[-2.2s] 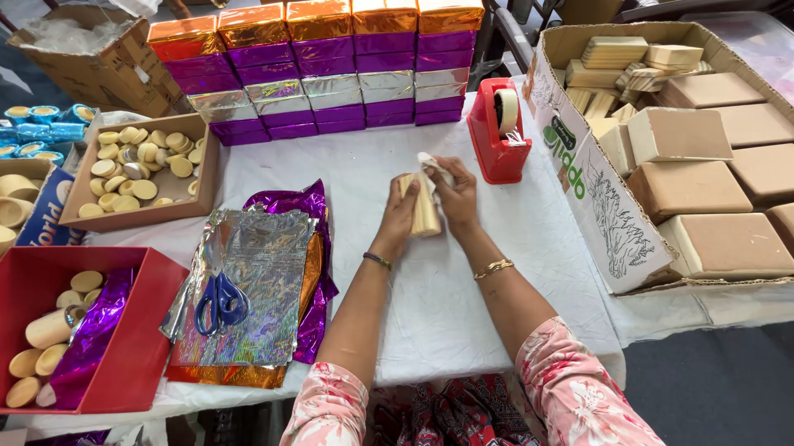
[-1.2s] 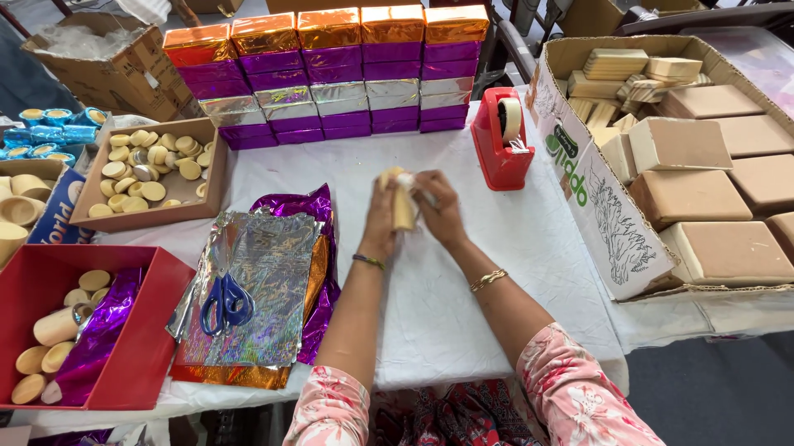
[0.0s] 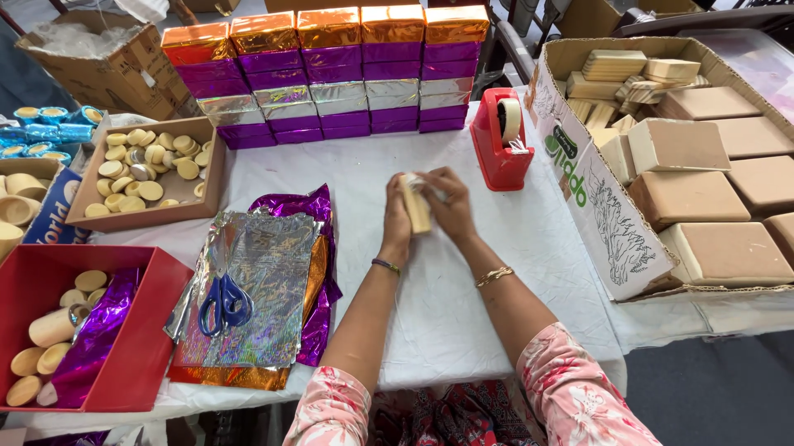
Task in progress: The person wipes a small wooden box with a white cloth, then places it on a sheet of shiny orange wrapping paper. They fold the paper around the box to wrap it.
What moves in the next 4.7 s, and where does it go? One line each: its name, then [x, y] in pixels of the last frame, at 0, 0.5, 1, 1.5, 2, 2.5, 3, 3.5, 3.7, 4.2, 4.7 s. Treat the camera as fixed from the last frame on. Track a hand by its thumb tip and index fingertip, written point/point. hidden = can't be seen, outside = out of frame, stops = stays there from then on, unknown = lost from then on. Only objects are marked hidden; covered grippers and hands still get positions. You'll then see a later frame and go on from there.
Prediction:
small wooden box: [416, 203] [399, 199] [372, 192] [371, 193] [386, 195] [401, 197] [416, 205] [411, 204] [410, 202] [424, 212] [407, 205]
white cloth: [418, 183] [405, 194] [389, 204] [390, 206] [402, 201] [410, 186] [428, 175] [419, 175] [415, 182] [431, 174] [407, 185]
left hand: [397, 187]/[402, 173] [380, 178]/[391, 177] [356, 179]/[361, 171] [352, 177]/[360, 172] [371, 180]/[378, 174] [385, 176]/[393, 169] [406, 184]/[414, 175] [399, 182]/[406, 173] [396, 179]/[405, 171] [419, 187]/[426, 182] [397, 185]/[401, 176]
right hand: [421, 189]/[415, 173] [407, 199]/[403, 185] [390, 208]/[384, 193] [390, 211]/[383, 196] [401, 205]/[393, 193] [413, 193]/[404, 177] [427, 179]/[424, 165] [421, 184]/[418, 168] [417, 190]/[412, 177] [431, 180]/[428, 165] [412, 191]/[406, 176]

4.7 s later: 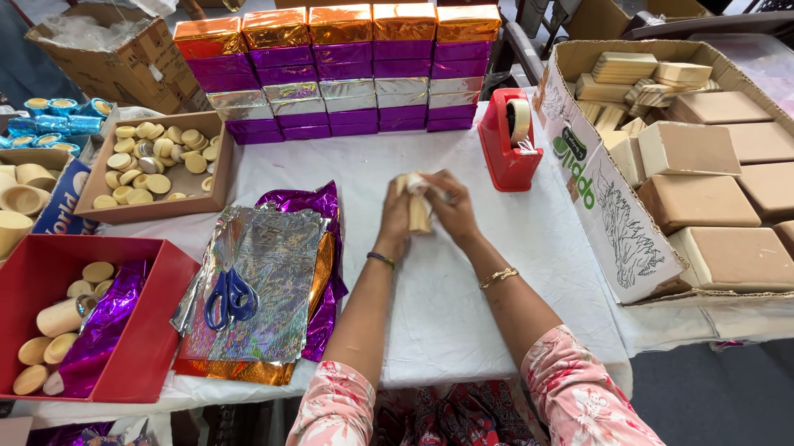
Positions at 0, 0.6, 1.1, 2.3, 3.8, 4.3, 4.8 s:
small wooden box: [417, 204] [405, 201] [382, 195] [387, 197] [413, 201] [431, 208] [428, 207]
white cloth: [418, 185] [406, 194] [395, 214] [404, 205] [422, 185] [439, 177] [435, 176]
left hand: [408, 185]/[411, 176] [392, 182]/[397, 177] [371, 182]/[372, 178] [370, 184]/[378, 175] [399, 182]/[405, 175] [412, 183]/[423, 179] [410, 183]/[420, 180]
right hand: [423, 191]/[417, 176] [412, 200]/[405, 185] [398, 217]/[390, 203] [403, 207]/[394, 195] [424, 188]/[416, 180] [441, 180]/[433, 170] [437, 179]/[430, 169]

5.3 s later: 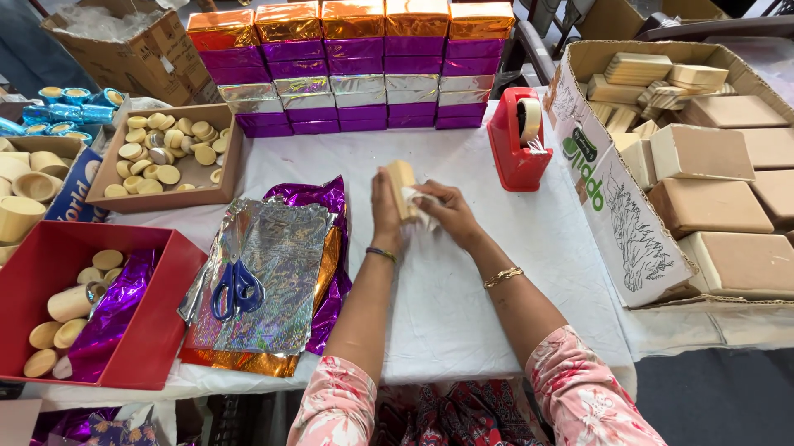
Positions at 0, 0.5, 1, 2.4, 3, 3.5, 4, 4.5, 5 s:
small wooden box: [401, 191] [397, 190] [398, 190] [390, 188] [412, 195] [425, 201] [410, 196] [386, 189] [402, 191]
white cloth: [416, 202] [411, 204] [408, 199] [404, 209] [419, 191] [433, 175] [421, 190] [406, 211] [415, 200]
left hand: [381, 171]/[394, 171] [376, 170]/[391, 171] [373, 169]/[390, 168] [367, 168]/[380, 167] [391, 169]/[405, 172] [411, 174]/[420, 173] [388, 171]/[402, 172] [360, 169]/[377, 168] [378, 169]/[395, 170]
right hand: [415, 201]/[406, 190] [409, 205]/[401, 193] [408, 201]/[400, 187] [403, 211]/[393, 197] [419, 196]/[419, 189] [433, 180]/[431, 170] [419, 193]/[415, 185] [403, 208]/[398, 201] [413, 200]/[408, 193]

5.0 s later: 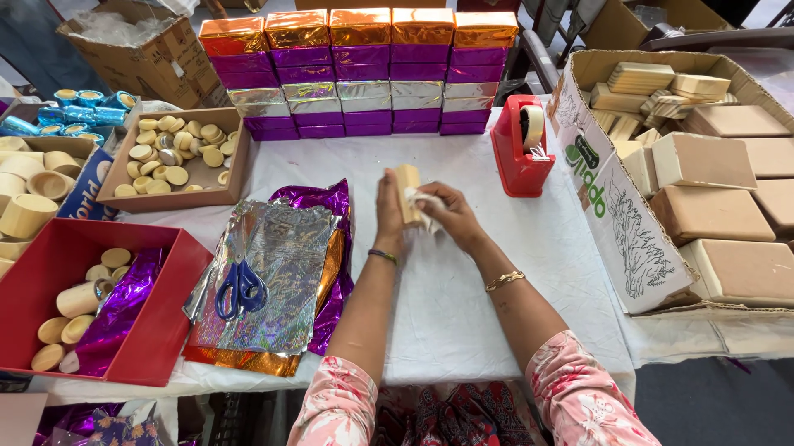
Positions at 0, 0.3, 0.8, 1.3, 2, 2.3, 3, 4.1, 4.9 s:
small wooden box: [408, 195] [421, 200] [393, 187] [396, 183] [426, 205] [399, 189] [397, 189] [389, 190] [419, 201]
white cloth: [421, 203] [432, 194] [414, 200] [408, 211] [437, 180] [402, 205] [401, 208] [400, 215] [430, 189]
left hand: [385, 172]/[401, 173] [398, 174]/[414, 176] [372, 178]/[377, 166] [396, 174]/[392, 175] [425, 179]/[420, 173] [378, 172]/[390, 170] [377, 174]/[397, 174] [363, 172]/[390, 172] [400, 173]/[426, 183]
right hand: [419, 203]/[414, 196] [431, 196]/[428, 185] [410, 205]/[407, 190] [409, 210]/[405, 198] [438, 186]/[436, 176] [406, 210]/[401, 196] [405, 209]/[404, 198] [401, 217]/[395, 203] [430, 193]/[428, 182]

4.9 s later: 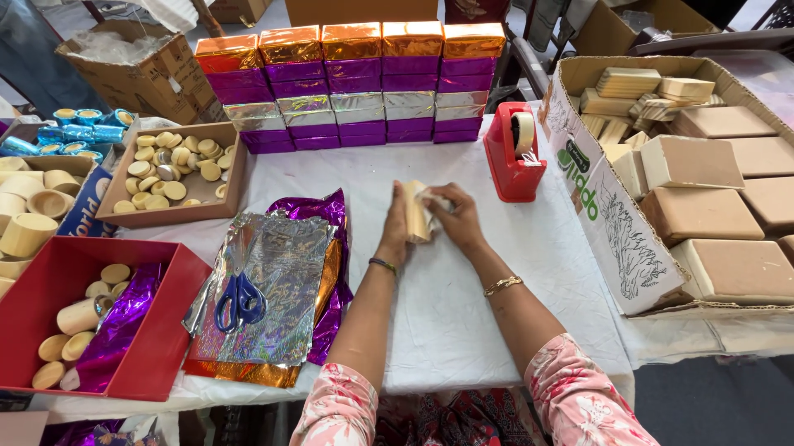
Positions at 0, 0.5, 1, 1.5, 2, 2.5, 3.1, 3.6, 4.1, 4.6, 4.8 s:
small wooden box: [416, 212] [395, 209] [388, 202] [398, 203] [402, 204] [413, 208] [406, 204] [414, 211] [424, 217] [425, 210] [395, 199]
white cloth: [427, 199] [410, 222] [403, 222] [405, 223] [408, 204] [417, 199] [407, 199] [415, 191] [428, 188] [432, 182] [410, 203]
left hand: [396, 185]/[423, 193] [369, 189]/[389, 188] [361, 184]/[389, 186] [373, 186]/[394, 186] [378, 183]/[400, 183] [390, 182]/[421, 189] [383, 182]/[397, 185] [393, 184]/[421, 189] [403, 187]/[434, 195] [408, 183]/[427, 184] [389, 180]/[379, 178]
right hand: [426, 204]/[425, 193] [407, 223]/[403, 213] [406, 224]/[397, 211] [405, 224]/[399, 214] [412, 213]/[407, 198] [420, 203]/[415, 191] [409, 208]/[407, 191] [422, 203]/[418, 187] [433, 193]/[431, 177] [437, 188]/[437, 175] [415, 208]/[411, 194]

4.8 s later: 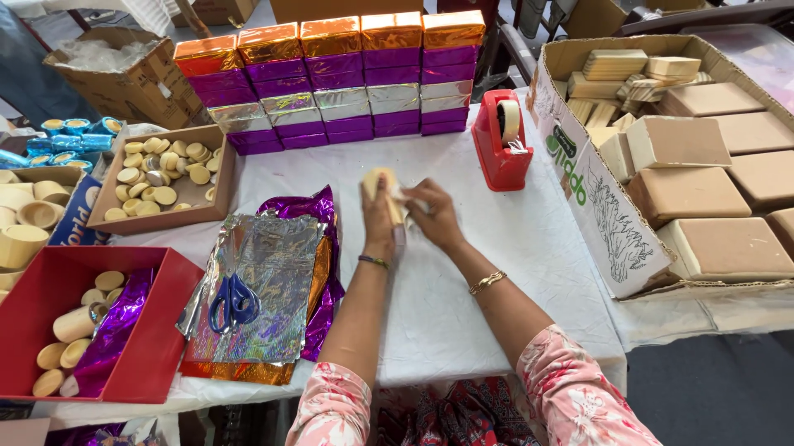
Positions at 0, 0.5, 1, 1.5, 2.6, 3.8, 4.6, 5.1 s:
small wooden box: [386, 197] [405, 205] [414, 213] [397, 206] [374, 198] [370, 197] [399, 201] [378, 199]
white cloth: [401, 201] [415, 185] [422, 185] [408, 196] [385, 222] [397, 214] [415, 212] [394, 213]
left hand: [378, 178]/[369, 177] [401, 181]/[402, 175] [410, 185]/[415, 190] [383, 179]/[396, 186] [347, 183]/[371, 181] [355, 186]/[352, 177] [386, 186]/[384, 177] [357, 187]/[365, 185]
right hand: [406, 205]/[401, 191] [415, 192]/[412, 182] [420, 188]/[419, 179] [409, 202]/[405, 189] [387, 225]/[380, 212] [401, 198]/[396, 201] [420, 187]/[413, 188] [394, 202]/[399, 211]

